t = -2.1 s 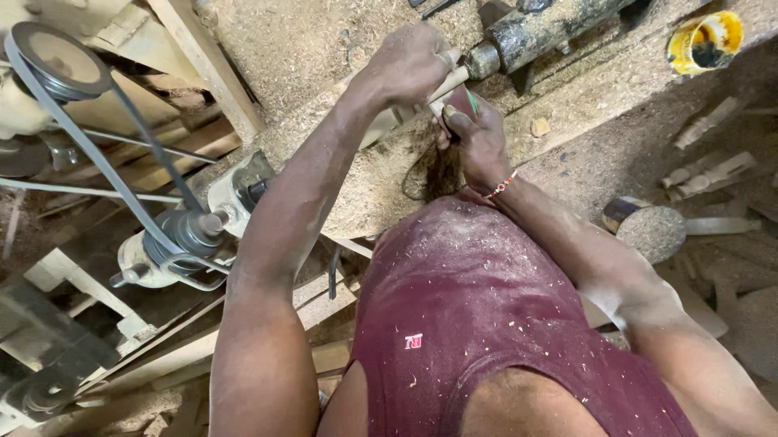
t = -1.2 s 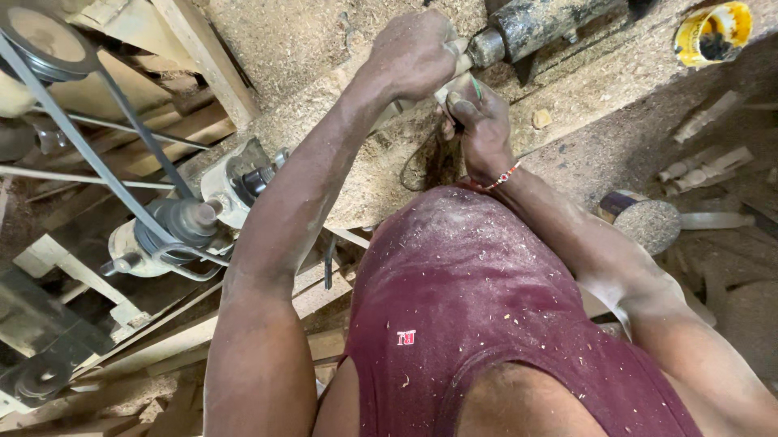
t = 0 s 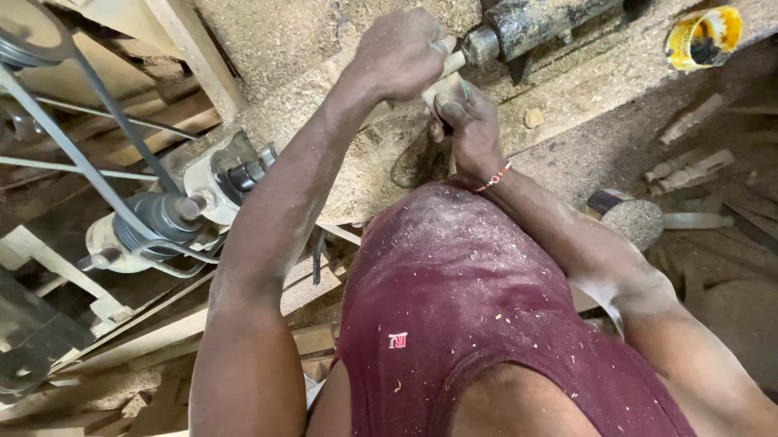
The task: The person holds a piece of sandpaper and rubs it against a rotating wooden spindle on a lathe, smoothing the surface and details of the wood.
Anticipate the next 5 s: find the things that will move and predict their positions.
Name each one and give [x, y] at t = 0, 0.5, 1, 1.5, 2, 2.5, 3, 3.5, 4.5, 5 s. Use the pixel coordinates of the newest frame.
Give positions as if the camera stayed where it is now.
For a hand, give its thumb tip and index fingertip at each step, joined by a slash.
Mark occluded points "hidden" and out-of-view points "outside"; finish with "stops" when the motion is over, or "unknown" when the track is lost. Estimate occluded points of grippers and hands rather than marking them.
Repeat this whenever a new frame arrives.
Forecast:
folded green-backed sandpaper: [445, 90] [448, 88] [447, 84] [444, 89] [440, 90] [441, 88] [449, 94] [460, 102] [419, 68] [419, 61]
left hand: [441, 48]/[426, 74] [451, 46]/[432, 71] [443, 54]/[434, 77] [434, 57]/[433, 76] [439, 56]/[430, 79] [434, 58]/[428, 78] [396, 13]/[395, 34] [437, 100]/[430, 78] [404, 73]/[420, 34] [401, 69]/[433, 32]
right hand: [444, 102]/[434, 93] [444, 102]/[433, 91] [447, 100]/[438, 91] [441, 100]/[432, 95] [437, 100]/[428, 96] [442, 103]/[431, 98] [463, 126]/[464, 102] [451, 125]/[454, 127] [421, 100]/[418, 80] [416, 97]/[414, 81]

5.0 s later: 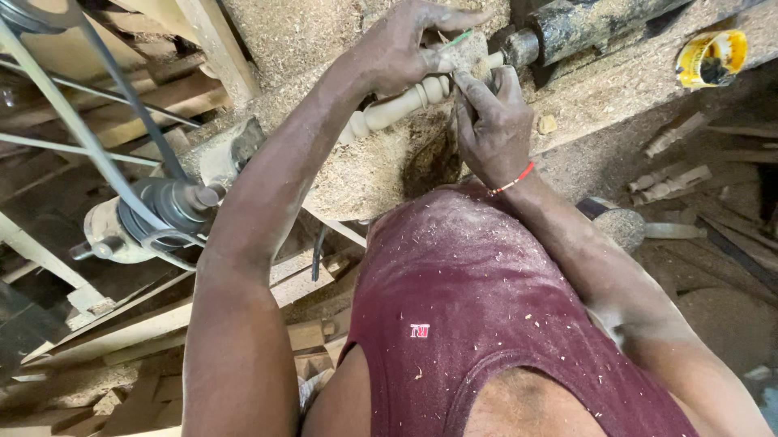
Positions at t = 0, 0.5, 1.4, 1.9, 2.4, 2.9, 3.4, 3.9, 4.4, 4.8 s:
left hand: [446, 61]/[484, 26] [449, 63]/[473, 36] [453, 69]/[466, 51] [456, 72]/[467, 47] [452, 69]/[462, 48] [456, 70]/[463, 46] [454, 73]/[462, 48] [451, 69]/[461, 48] [455, 66]/[455, 45] [470, 54]/[460, 47]
right hand: [459, 91]/[459, 74] [445, 110]/[455, 75] [460, 107]/[452, 83] [457, 102]/[454, 85] [463, 106]/[453, 83] [459, 99]/[451, 79] [468, 109]/[452, 84] [459, 98]/[450, 79] [465, 114]/[452, 66] [469, 90]/[466, 64]

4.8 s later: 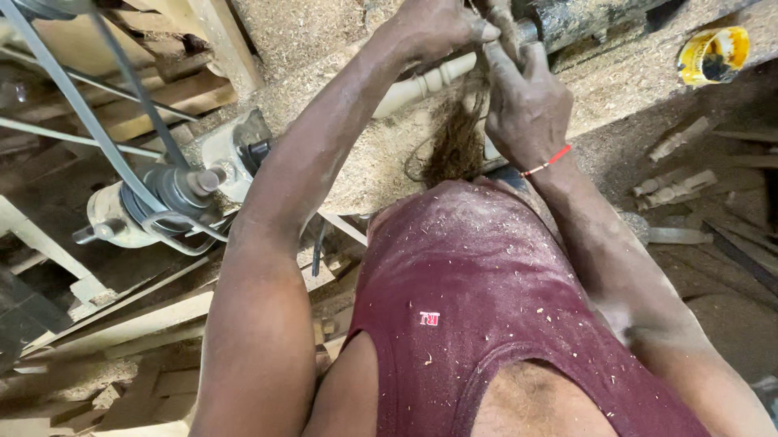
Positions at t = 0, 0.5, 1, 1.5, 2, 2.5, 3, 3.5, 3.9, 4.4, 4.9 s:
folded green-backed sandpaper: [501, 27] [499, 37] [478, 61] [473, 64] [475, 63] [474, 62] [538, 151] [525, 63] [445, 35] [487, 101] [483, 88]
left hand: [496, 30]/[485, 24] [463, 33]/[463, 11] [432, 44]/[456, 16] [448, 46]/[464, 50] [450, 44]/[463, 48] [446, 55]/[460, 58] [527, 148]/[519, 134] [515, 56]/[517, 32] [425, 28]/[432, 23] [483, 97]/[489, 87] [476, 83]/[479, 73]
right hand: [494, 66]/[492, 38] [483, 61]/[502, 63] [480, 72]/[483, 78] [477, 78]/[480, 71] [475, 79]/[479, 75] [472, 75]/[474, 83] [531, 165]/[536, 158] [517, 90]/[520, 84] [455, 49]/[449, 35] [484, 114]/[487, 90] [473, 105]/[480, 78]

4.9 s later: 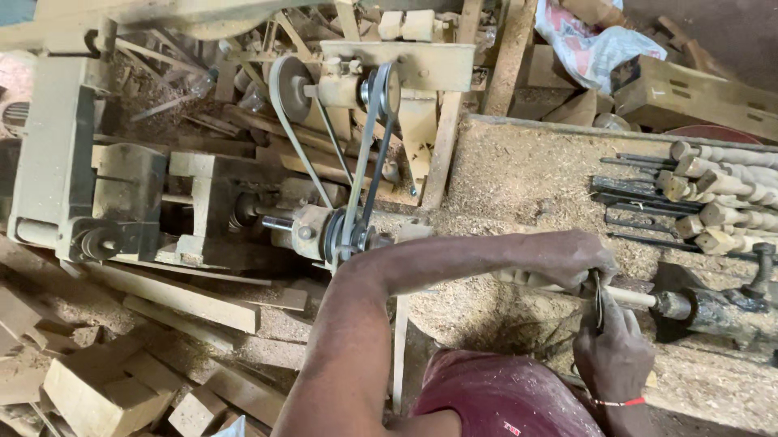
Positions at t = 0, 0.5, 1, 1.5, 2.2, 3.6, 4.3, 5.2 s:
folded green-backed sandpaper: [596, 295] [592, 264] [589, 257] [591, 258] [595, 253] [599, 192] [645, 230] [621, 259]
left hand: [587, 286]/[593, 282] [587, 248]/[590, 251] [582, 238]/[585, 245] [587, 245]/[580, 248] [585, 240]/[581, 245] [580, 175]/[582, 173] [633, 227]/[641, 218] [613, 260]/[632, 250]
right hand: [588, 304]/[600, 289] [582, 284]/[598, 259] [580, 277]/[592, 249] [586, 280]/[595, 253] [600, 279]/[599, 247] [602, 219]/[598, 198] [635, 244]/[644, 247] [606, 272]/[625, 268]

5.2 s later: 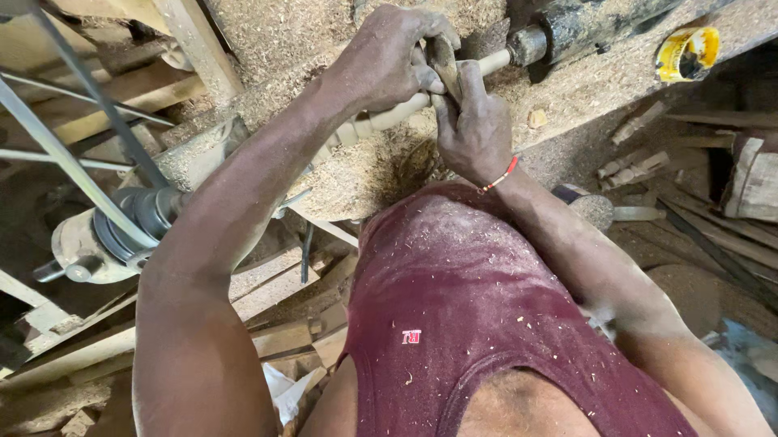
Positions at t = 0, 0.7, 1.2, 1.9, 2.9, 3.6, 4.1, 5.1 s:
folded green-backed sandpaper: [446, 68] [448, 72] [451, 64] [438, 82] [433, 100] [438, 92] [431, 89] [441, 87]
left hand: [438, 75]/[452, 48] [444, 89]/[429, 61] [442, 76]/[425, 36] [423, 78]/[431, 70] [427, 96]/[425, 84] [420, 91]/[421, 75] [417, 86]/[416, 66] [425, 82]/[423, 67]
right hand: [437, 96]/[454, 78] [437, 97]/[450, 88] [442, 91]/[451, 89] [438, 102]/[442, 84] [439, 115]/[440, 85] [438, 117]/[435, 96] [439, 109]/[436, 98] [439, 108]/[436, 94]

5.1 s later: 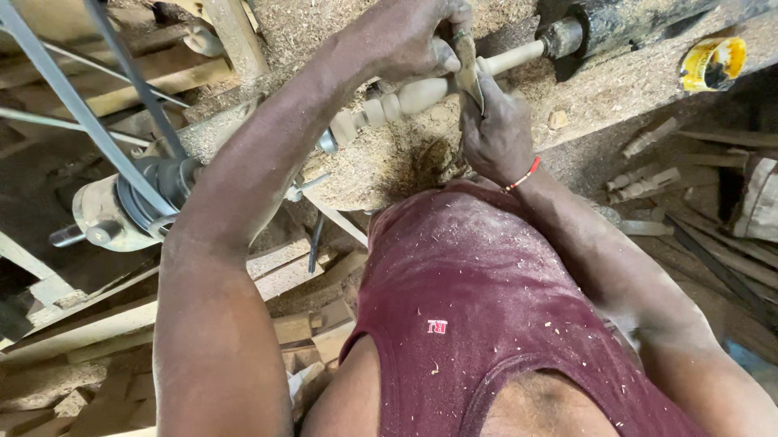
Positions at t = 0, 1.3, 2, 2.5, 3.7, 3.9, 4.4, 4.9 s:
folded green-backed sandpaper: [469, 70] [470, 56] [475, 61] [475, 66] [447, 79] stops
left hand: [453, 65]/[452, 49] [454, 42]/[444, 24] [462, 62]/[458, 31] [458, 66]/[452, 47] [426, 57]/[436, 62] [431, 59]/[436, 62] [441, 64]/[442, 61] [438, 63]/[445, 62]
right hand: [465, 91]/[463, 77] [469, 73]/[457, 78] [467, 79]/[467, 85] [466, 87]/[469, 86] [462, 126]/[456, 86] stops

